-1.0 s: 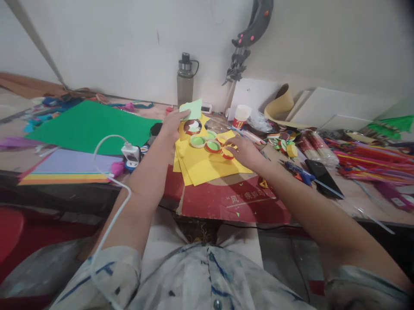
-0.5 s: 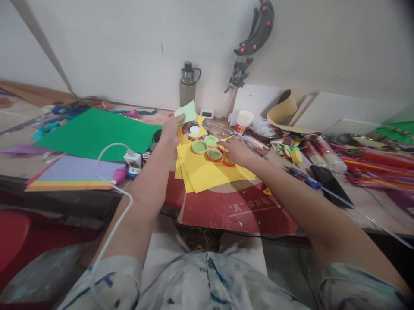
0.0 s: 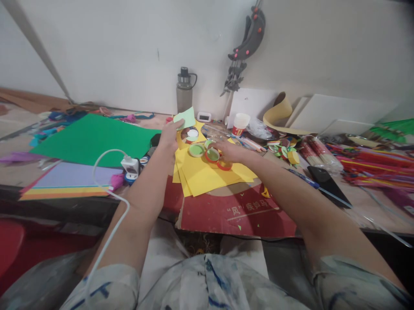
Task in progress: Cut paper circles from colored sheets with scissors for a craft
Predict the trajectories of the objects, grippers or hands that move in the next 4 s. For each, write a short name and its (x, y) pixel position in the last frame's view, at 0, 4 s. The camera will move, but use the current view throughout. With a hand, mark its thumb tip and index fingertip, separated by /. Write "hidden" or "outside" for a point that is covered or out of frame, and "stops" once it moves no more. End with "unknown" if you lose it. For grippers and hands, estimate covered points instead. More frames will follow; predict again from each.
small light green paper square: (185, 118) (177, 120)
shallow cut paper cup with green lining: (196, 151) (209, 130)
deep cut paper cup with green lining: (210, 145) (262, 142)
left hand: (186, 118)/(183, 119) (178, 121)/(173, 121)
right hand: (219, 158)/(208, 150) (212, 129)/(213, 131)

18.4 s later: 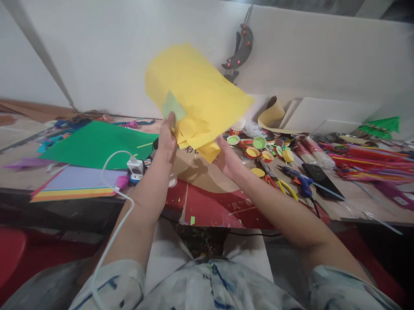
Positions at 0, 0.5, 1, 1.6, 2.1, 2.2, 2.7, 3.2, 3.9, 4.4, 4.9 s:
small light green paper square: (173, 107) (180, 113) (187, 120) (190, 121) (198, 139) (198, 143) (186, 126) (179, 118) (175, 115) (180, 117) (203, 138)
stack of yellow paper sheets: (194, 95) (200, 110) (204, 121) (204, 138) (211, 164) (210, 165) (212, 176) (210, 176) (206, 175) (209, 176) (212, 175)
yellow paper scrap with circular cutout: (188, 130) hidden hidden hidden hidden hidden (191, 140) (189, 132) (184, 131) (186, 133) (204, 149)
right hand: (219, 135)/(211, 135) (218, 146)/(204, 160) (247, 130)/(242, 133) (227, 134)/(238, 125) unknown

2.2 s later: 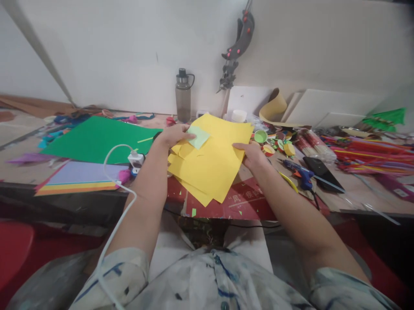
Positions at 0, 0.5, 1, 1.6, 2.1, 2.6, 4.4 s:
small light green paper square: (198, 136) (185, 120) (178, 112) (174, 108) (179, 110) (203, 132) (206, 164)
stack of yellow paper sheets: (210, 158) (213, 170) (210, 169) (206, 169) (209, 169) (212, 168) (205, 169)
yellow paper scrap with circular cutout: hidden (191, 134) (189, 126) (183, 125) (186, 127) (204, 143) hidden
left hand: (197, 138)/(197, 133) (186, 122)/(184, 117) (178, 109)/(174, 107) (175, 106)/(169, 107) (179, 110)/(174, 110) (202, 133)/(197, 124) (253, 202)/(256, 204)
right hand: (231, 145)/(235, 138) (239, 157)/(248, 144) (220, 202)/(212, 182) (185, 154)/(186, 144) (186, 151)/(192, 141) (229, 140)/(223, 139) (196, 166)/(193, 162)

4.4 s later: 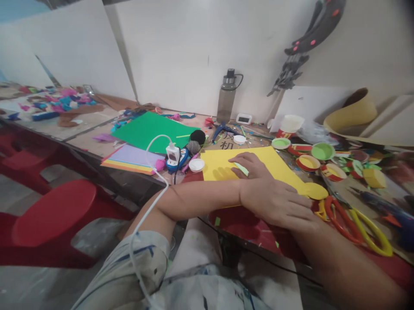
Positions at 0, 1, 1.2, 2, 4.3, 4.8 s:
white paper cup bottom: (197, 164) (237, 158) (240, 155) (255, 140) (240, 157) (240, 157)
light green paper strip: hidden hidden hidden hidden (219, 133) (213, 156)
left hand: (300, 235)/(304, 240) (300, 225)/(305, 237) unknown
right hand: (228, 169)/(225, 164) (238, 160)/(239, 164) unknown

